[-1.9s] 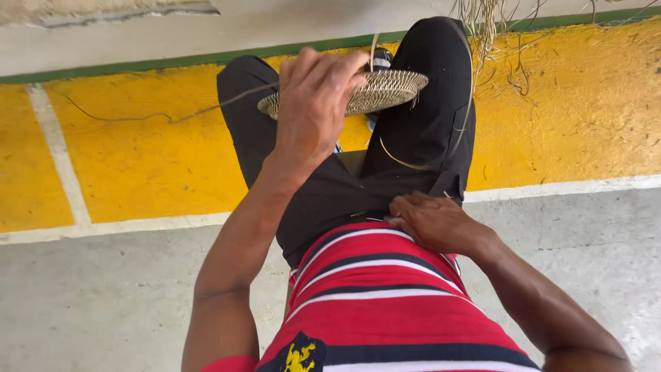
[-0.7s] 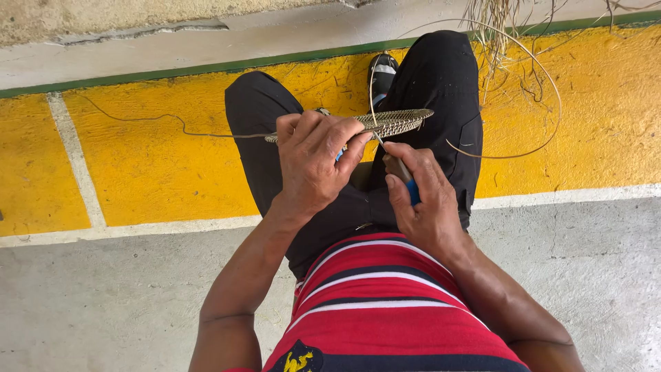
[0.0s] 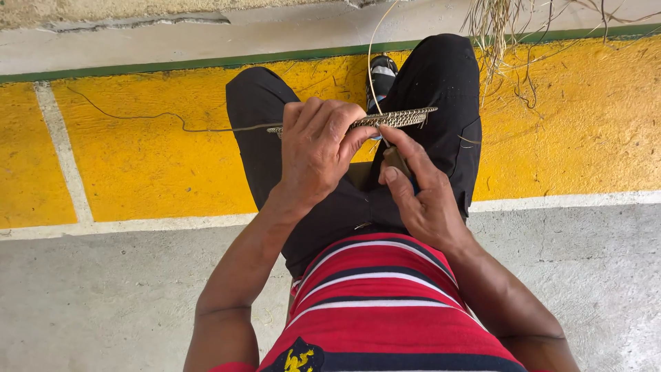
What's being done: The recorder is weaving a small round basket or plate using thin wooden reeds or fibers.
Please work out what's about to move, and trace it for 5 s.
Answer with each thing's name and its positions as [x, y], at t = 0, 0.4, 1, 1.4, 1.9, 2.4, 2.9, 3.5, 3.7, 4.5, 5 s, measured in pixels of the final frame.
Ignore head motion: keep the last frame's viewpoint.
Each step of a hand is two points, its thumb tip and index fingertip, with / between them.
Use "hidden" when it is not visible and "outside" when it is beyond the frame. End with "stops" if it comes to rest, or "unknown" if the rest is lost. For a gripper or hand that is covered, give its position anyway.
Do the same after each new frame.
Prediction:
round woven basket: [357, 122] [357, 121] [357, 119] [354, 113] stops
blue-handled awl: [396, 163] [400, 165] [394, 156] [393, 149] [391, 144] [386, 136] [380, 135] [403, 121] [399, 126] [394, 145] [390, 144]
left hand: [377, 131]/[362, 112] [378, 134]/[363, 117] [376, 130]/[355, 111] [373, 123]/[351, 105] [366, 119]/[345, 102] [365, 117]/[345, 99] [364, 119]/[347, 103] [363, 113]/[346, 91] [373, 122]/[356, 94] [373, 121]/[358, 102] [367, 117]/[353, 100]
right hand: [388, 172]/[386, 130] [388, 171]/[387, 132] [386, 163]/[382, 122] [387, 156]/[380, 117] [383, 152]/[376, 114] [382, 150]/[374, 114] [373, 143]/[369, 106] [401, 130]/[397, 96] [398, 136]/[396, 105] [386, 151]/[385, 116] [384, 151]/[379, 112]

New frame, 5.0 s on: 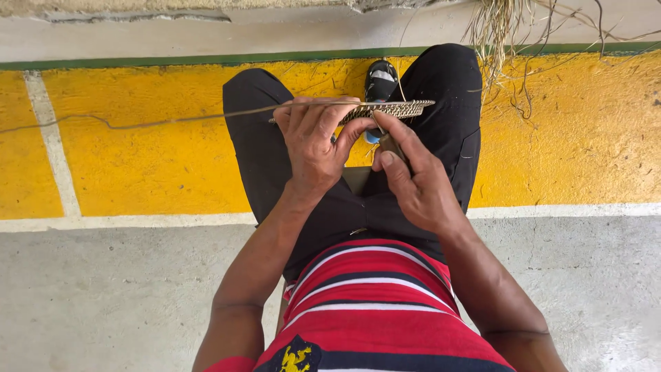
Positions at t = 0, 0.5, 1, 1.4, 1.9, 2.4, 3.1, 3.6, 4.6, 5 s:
blue-handled awl: [391, 147] [390, 145] [388, 143] [389, 133] [386, 124] [399, 137] [391, 133] [396, 143] [390, 135] [386, 129]
left hand: [370, 119]/[357, 101] [370, 118]/[356, 100] [365, 117]/[352, 99] [367, 113]/[355, 94] [360, 117]/[350, 92] [376, 111]/[367, 87] [374, 119]/[366, 95] [374, 118]/[360, 99] [371, 115]/[356, 94] [371, 114]/[360, 90]
right hand: [386, 153]/[381, 115] [386, 151]/[381, 112] [383, 151]/[380, 112] [382, 145]/[379, 110] [388, 134]/[384, 102] [396, 145]/[395, 107] [390, 140]/[387, 107] [386, 149]/[388, 114] [383, 144]/[379, 107] [385, 137]/[375, 105]

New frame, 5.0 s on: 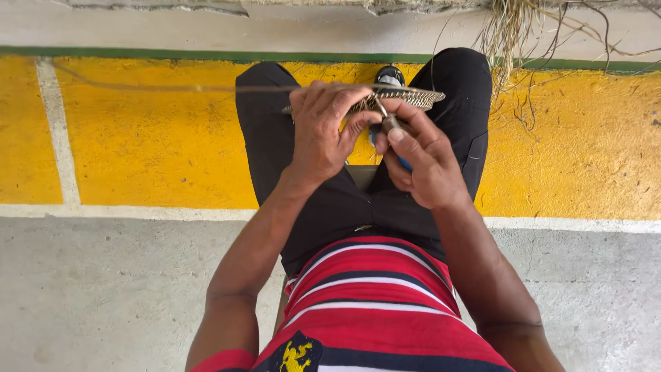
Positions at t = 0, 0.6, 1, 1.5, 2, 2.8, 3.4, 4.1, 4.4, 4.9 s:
round woven basket: [367, 101] [365, 97] [367, 102] [365, 99] [368, 95] [379, 79] [376, 96] [384, 113] [382, 85] [372, 100]
blue-handled awl: [393, 127] [388, 129] [387, 136] [384, 130] [385, 122] [405, 132] [381, 154] [392, 168] [399, 179] [410, 239]
left hand: [378, 112]/[368, 87] [373, 106]/[361, 87] [371, 114]/[363, 93] [368, 108]/[354, 90] [370, 104]/[356, 84] [367, 40]/[360, 34] [369, 99]/[362, 79] [382, 126]/[382, 113] [376, 86]/[366, 69] [353, 81]/[343, 62]
right hand: [392, 135]/[383, 103] [383, 139]/[383, 102] [378, 144]/[381, 107] [378, 142]/[375, 100] [380, 130]/[380, 95] [388, 135]/[397, 100] [380, 138]/[373, 122] [395, 148]/[389, 134] [395, 188]/[392, 151] [423, 195]/[427, 186]

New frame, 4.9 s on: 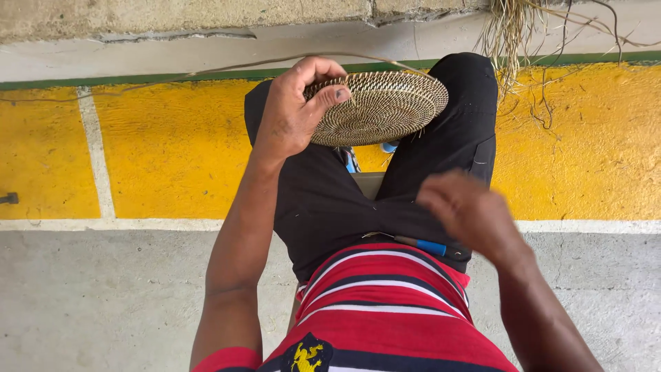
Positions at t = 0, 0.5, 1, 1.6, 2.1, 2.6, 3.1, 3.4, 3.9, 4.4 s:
round woven basket: [370, 109] [361, 132] [357, 145] [351, 148] [351, 146] [356, 147] [362, 132] [360, 123] stops
thin pale weaving reed: [416, 41] [416, 41] [416, 41] [416, 41] [416, 41] [416, 41] [416, 41] [383, 80] [391, 68] [492, 78]
left hand: [350, 91]/[342, 76] [309, 129]/[291, 123] [365, 170]/[365, 153] [346, 170]/[334, 160] [369, 166]/[333, 163] [360, 169]/[329, 158] [370, 116]/[375, 106] [375, 96]/[369, 96] [368, 94]/[391, 76] [370, 91]/[387, 81]
right hand: [425, 199]/[429, 191] [401, 137]/[413, 118] [393, 170]/[394, 150] [394, 175]/[385, 163] [395, 166]/[389, 156] [396, 172]/[401, 143] [404, 128]/[403, 112] [394, 56]/[398, 59] [431, 32]/[433, 26] outside

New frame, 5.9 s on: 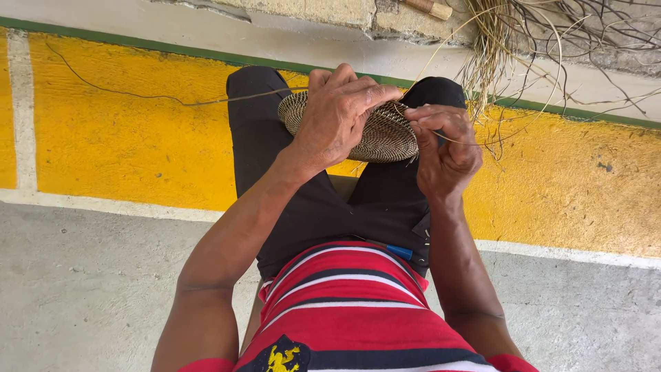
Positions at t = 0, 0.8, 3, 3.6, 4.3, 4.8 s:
round woven basket: [356, 126] [365, 134] [366, 131] [362, 131] [365, 137] [368, 132]
thin pale weaving reed: [454, 36] [433, 230] hidden [424, 37] [442, 209] [419, 193]
left hand: [377, 106]/[400, 92] [362, 128]/[398, 114] [374, 114]/[388, 102] [364, 115]/[387, 102] [372, 123]/[399, 113] [375, 124]/[399, 114]
right hand: [409, 122]/[422, 123] [398, 131]/[395, 115] unknown

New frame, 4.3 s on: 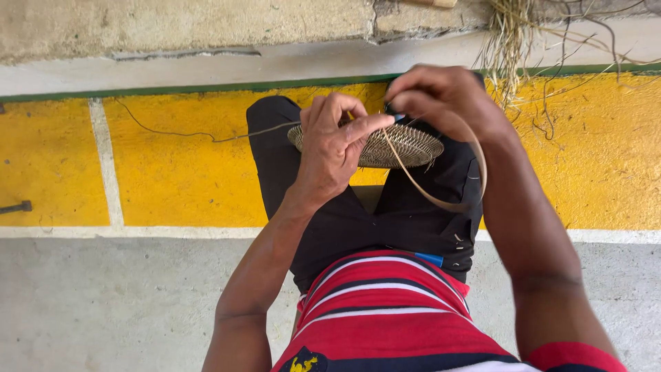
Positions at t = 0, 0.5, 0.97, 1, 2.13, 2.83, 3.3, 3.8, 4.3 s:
thin pale weaving reed: [454, 207] [433, 192] hidden hidden [400, 68] [383, 36] [411, 135] [387, 85] [384, 61]
left hand: [372, 130]/[393, 117] [376, 130]/[395, 118] [380, 127]/[394, 118] [380, 126]/[394, 117] [358, 124]/[378, 107] [360, 118]/[380, 103] [371, 125]/[385, 110] [374, 122]/[385, 109] [372, 119]/[383, 108]
right hand: [398, 115]/[393, 108] [397, 43]/[392, 41] unknown

